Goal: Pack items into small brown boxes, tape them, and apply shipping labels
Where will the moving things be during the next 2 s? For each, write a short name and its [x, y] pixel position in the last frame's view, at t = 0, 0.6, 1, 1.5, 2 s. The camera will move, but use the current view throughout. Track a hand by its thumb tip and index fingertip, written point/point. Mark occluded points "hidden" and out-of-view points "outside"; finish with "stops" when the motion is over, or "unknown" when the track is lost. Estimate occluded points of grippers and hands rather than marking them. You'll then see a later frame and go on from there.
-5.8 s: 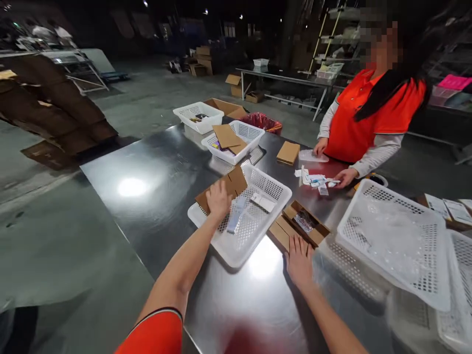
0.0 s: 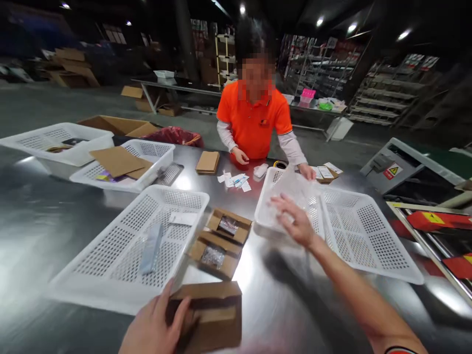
small brown cardboard box: [206, 315] [197, 348] stops
clear bubble wrap pouch: [291, 197] outside outside outside outside
flat blue-gray packaged item: [151, 247] [151, 247] [148, 249] [140, 254] outside
left hand: [187, 296]/[188, 285] outside outside outside outside
right hand: [279, 218]/[277, 218] outside [128, 271]/[142, 255] [129, 270]/[137, 267] outside

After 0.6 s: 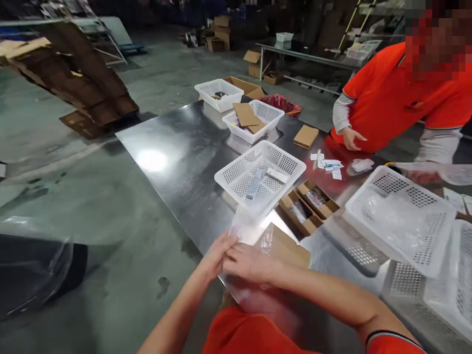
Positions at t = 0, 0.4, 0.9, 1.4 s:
clear bubble wrap pouch: [249, 232] [195, 216] [197, 213] [196, 218]
flat blue-gray packaged item: [255, 184] [253, 181] [254, 181] [220, 235]
left hand: [233, 234]/[233, 229] [187, 227]/[182, 227] [211, 223]/[213, 227] [208, 225]/[209, 227]
right hand: [229, 267]/[229, 267] [243, 187]/[250, 183] [251, 186]/[253, 187] [224, 242]/[225, 238]

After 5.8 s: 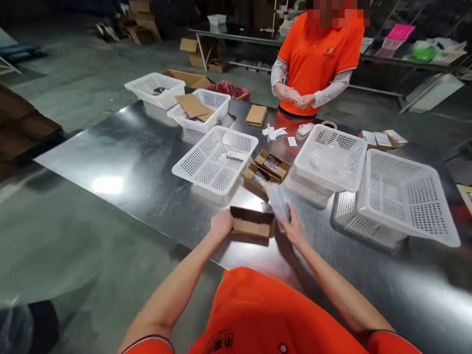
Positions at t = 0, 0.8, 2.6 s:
small brown cardboard box: [252, 224] [258, 222] [265, 226]
clear bubble wrap pouch: [277, 200] [254, 218] [262, 226]
flat blue-gray packaged item: [279, 203] [254, 218] [262, 226]
left hand: [231, 213]/[229, 216] [238, 209]/[236, 212] [261, 233]/[254, 226]
right hand: [280, 215]/[284, 203] [268, 231]/[265, 222] [270, 234]/[270, 230]

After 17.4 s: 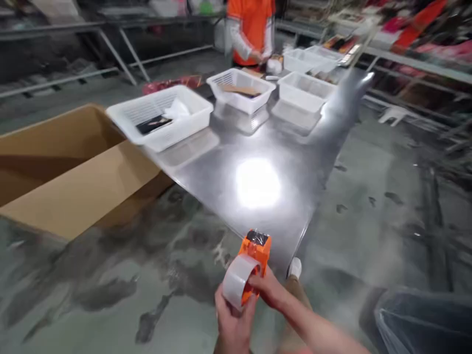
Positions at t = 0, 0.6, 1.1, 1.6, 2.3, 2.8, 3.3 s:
orange tape dispenser: [248, 267] [454, 191] [416, 125] [389, 101] [364, 78] [348, 66] [345, 76]
right hand: [249, 276]/[242, 261] [447, 203]/[453, 186] [417, 136]/[418, 121] [395, 109]/[393, 95] [367, 78]/[363, 77] [353, 67]/[345, 64] [350, 77]/[342, 76]

